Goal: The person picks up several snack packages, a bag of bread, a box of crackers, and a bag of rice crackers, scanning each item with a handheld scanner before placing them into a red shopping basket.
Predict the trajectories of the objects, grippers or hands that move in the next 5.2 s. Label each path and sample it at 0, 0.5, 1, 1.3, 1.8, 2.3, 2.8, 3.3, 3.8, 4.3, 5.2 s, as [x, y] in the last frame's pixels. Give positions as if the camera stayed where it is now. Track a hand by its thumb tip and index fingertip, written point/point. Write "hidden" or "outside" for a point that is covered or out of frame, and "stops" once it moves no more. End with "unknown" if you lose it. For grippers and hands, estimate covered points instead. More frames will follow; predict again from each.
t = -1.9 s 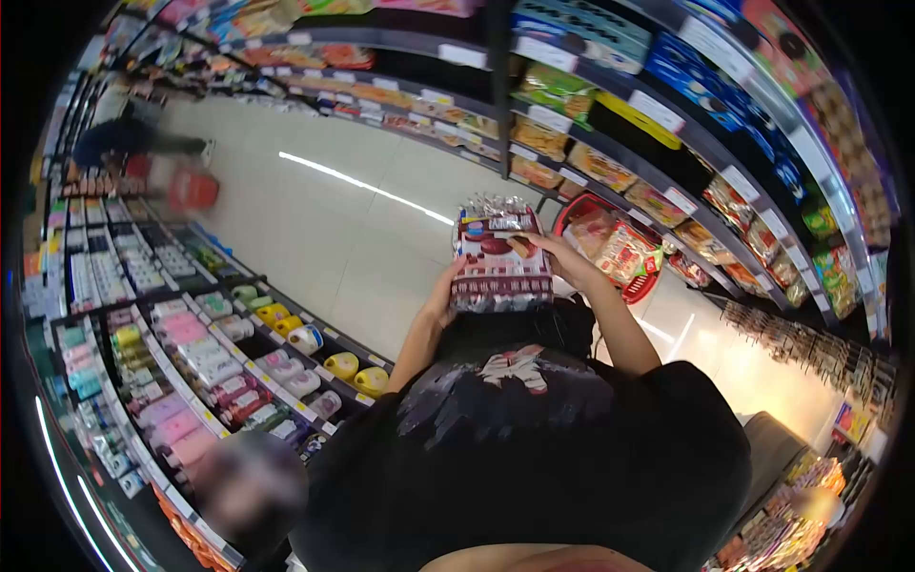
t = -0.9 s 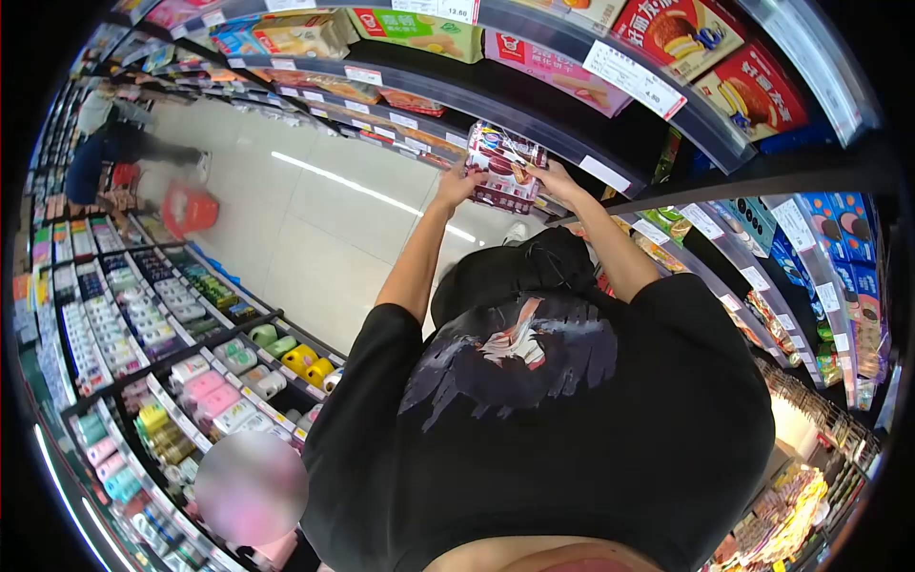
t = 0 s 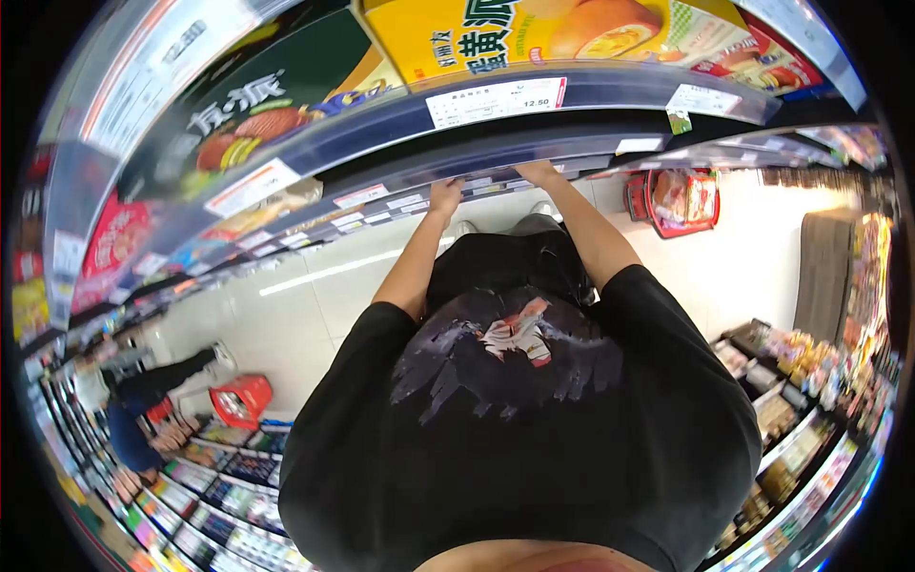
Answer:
red-edged bag of rice crackers: [692, 193] [692, 193] [692, 193] [692, 193] [692, 193] [692, 193] [693, 197] [699, 224] [664, 302] [636, 347] [687, 309]
left hand: [463, 183]/[461, 177] [499, 245]/[497, 246] [581, 278]/[573, 273] [627, 279]/[620, 274] [667, 244]/[661, 245] [688, 235]/[682, 239] [709, 207]/[701, 201] [711, 215]/[704, 211] [695, 307]/[691, 285] [651, 367]/[640, 363] [696, 358]/[685, 338]
right hand: [503, 159]/[512, 142] [560, 263]/[566, 268] [633, 310]/[624, 315] [633, 331]/[627, 332] [677, 305]/[673, 308] [711, 266]/[708, 269] [712, 216]/[712, 212] [718, 223]/[715, 214] [676, 306]/[675, 290] [659, 355]/[648, 347] [728, 346]/[716, 325]

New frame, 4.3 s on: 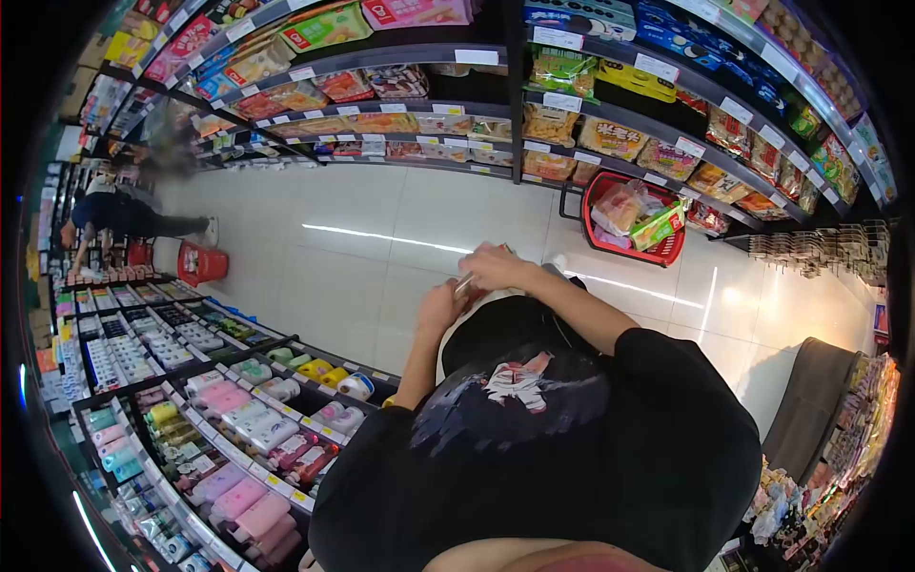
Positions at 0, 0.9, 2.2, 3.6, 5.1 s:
red-edged bag of rice crackers: [469, 285] [492, 208] [655, 274] [719, 152] [736, 144]
left hand: [467, 301]/[454, 289] [465, 237]/[472, 226] [639, 272]/[638, 264] [717, 133]/[708, 121] [652, 316]/[649, 317]
right hand: [476, 284]/[465, 269] [513, 234]/[515, 218] [687, 319]/[686, 304] [738, 144]/[738, 137] [669, 224]/[663, 211]

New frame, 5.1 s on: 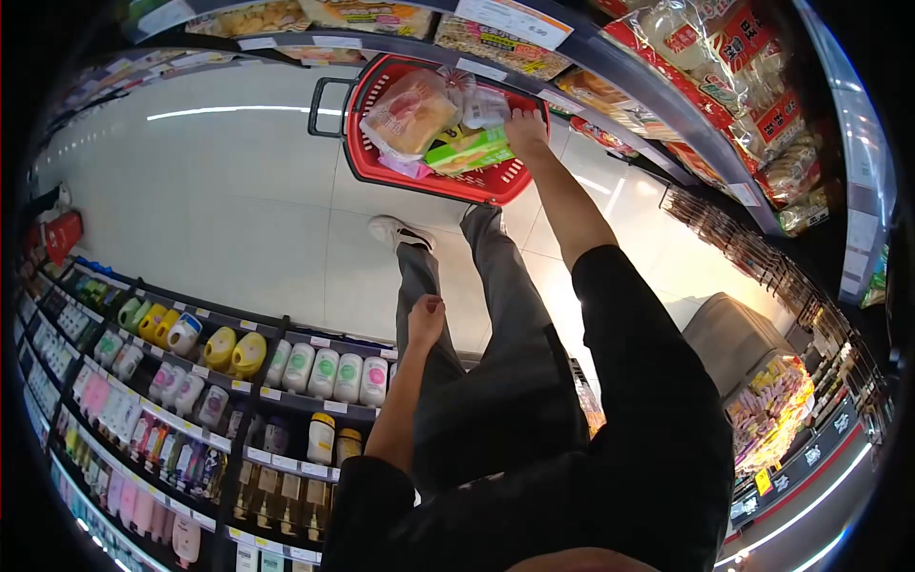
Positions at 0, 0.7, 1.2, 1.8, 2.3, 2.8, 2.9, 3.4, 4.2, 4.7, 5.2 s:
green lemon wafer pack: [472, 149] [272, 502] [131, 422] hidden hidden hidden hidden hidden hidden hidden hidden
left hand: [440, 303]/[438, 301] [263, 525]/[253, 428] [149, 471]/[132, 416] unknown
right hand: [516, 143]/[511, 120] [298, 501]/[290, 442] outside/[168, 523] unknown

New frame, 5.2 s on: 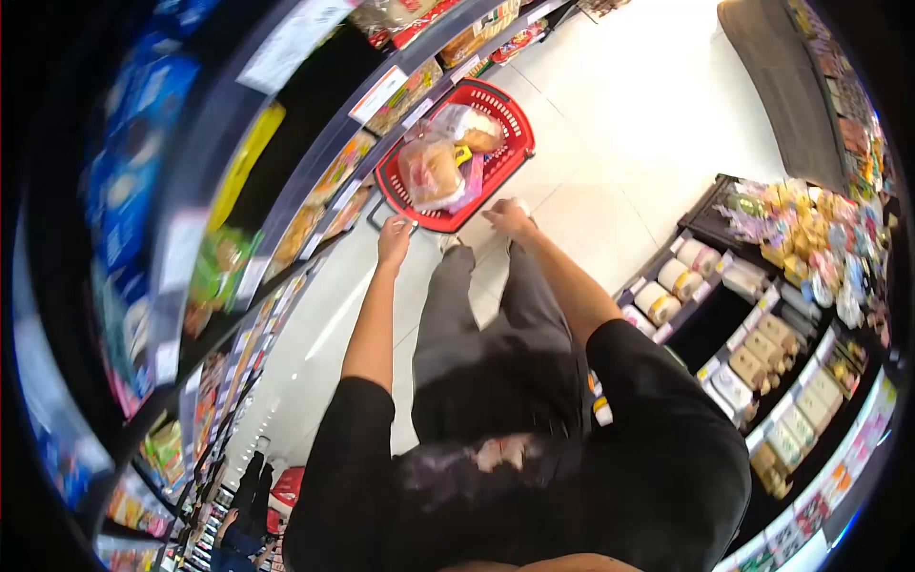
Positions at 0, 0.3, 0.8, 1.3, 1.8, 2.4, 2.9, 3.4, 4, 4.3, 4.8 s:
clear bag of bread: [430, 169] [428, 165] [513, 272] [410, 440] [333, 481] [272, 437] [281, 424] [283, 441] [297, 439] [299, 430] [305, 435]
left hand: [414, 221]/[409, 219] [419, 179]/[416, 184] [509, 286]/[494, 280] [401, 463]/[382, 443] [337, 502]/[326, 480] [266, 454]/[262, 429] [269, 445]/[269, 423] [270, 454]/[276, 434] [279, 449]/[291, 426] [287, 451]/[294, 428] [298, 451]/[295, 424]
right hand: [482, 214]/[491, 215] [441, 189]/[448, 179] [525, 271]/[508, 269] [434, 444]/[404, 410] [332, 488]/[327, 461] [249, 437]/[264, 429] [258, 425]/[272, 415] [270, 445]/[275, 428] [279, 442]/[290, 428] [289, 425]/[297, 414] [296, 432]/[298, 414]

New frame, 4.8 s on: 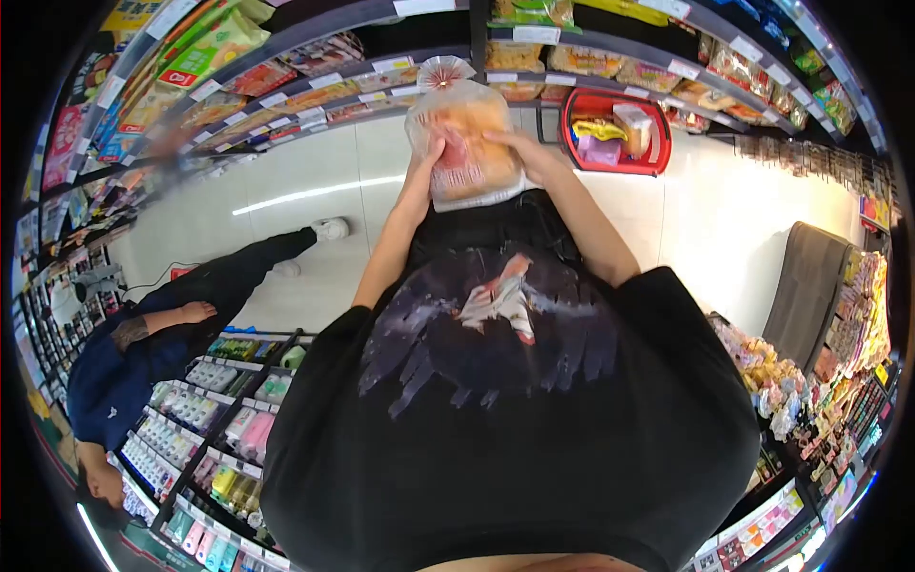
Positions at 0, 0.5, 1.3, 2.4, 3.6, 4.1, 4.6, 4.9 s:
clear bag of bread: [465, 143] [480, 138] [478, 144] [357, 121] [450, 151] [401, 59] [397, 46] [393, 47]
left hand: [445, 146]/[451, 131] [467, 151]/[444, 147] [449, 140]/[450, 141] [317, 114]/[340, 119] [425, 160]/[441, 155] [388, 71]/[364, 63] [374, 44]/[368, 46] [382, 63]/[379, 69]
right hand: [495, 123]/[479, 124] [506, 123]/[489, 127] [504, 120]/[486, 132] [377, 96]/[366, 110] [450, 127]/[462, 140] [429, 56]/[424, 45] [400, 35]/[413, 16] [415, 50]/[436, 32]

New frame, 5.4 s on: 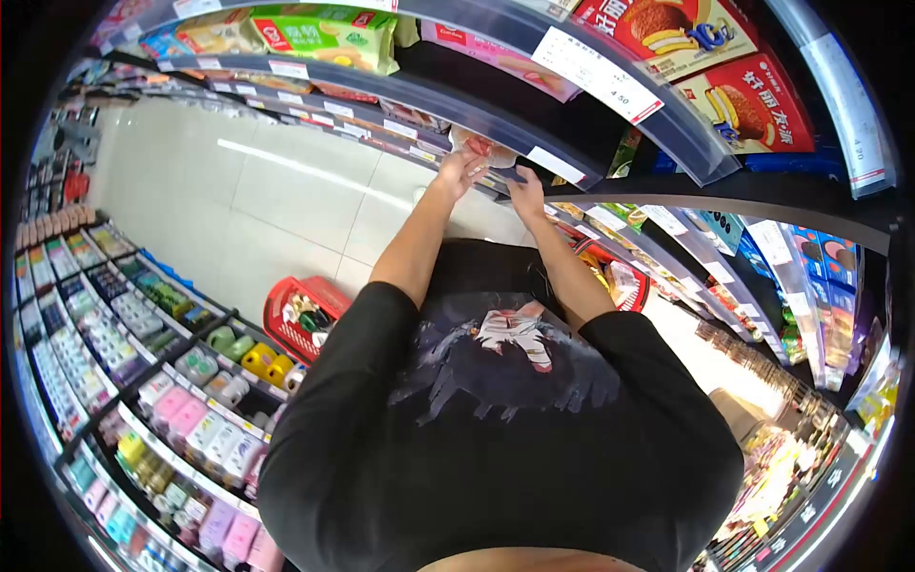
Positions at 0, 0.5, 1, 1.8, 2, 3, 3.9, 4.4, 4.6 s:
clear bag of bread: [621, 284] [621, 284] [621, 284] [621, 284] [621, 284] [626, 287] [508, 299] [490, 260] [505, 234]
left hand: [472, 154]/[480, 146] [464, 151]/[465, 152] [427, 202]/[424, 202] [447, 258]/[444, 257] [453, 245]/[451, 240] [529, 346]/[526, 343] [501, 256]/[529, 273] [458, 214]/[478, 231] [484, 201]/[482, 211]
right hand: [508, 179]/[518, 168] [481, 178]/[489, 175] [547, 368]/[550, 356] [522, 398]/[525, 398] [569, 354]/[569, 358] [622, 281]/[616, 288] [544, 367]/[557, 347] [511, 274]/[498, 257] [518, 248]/[517, 235]

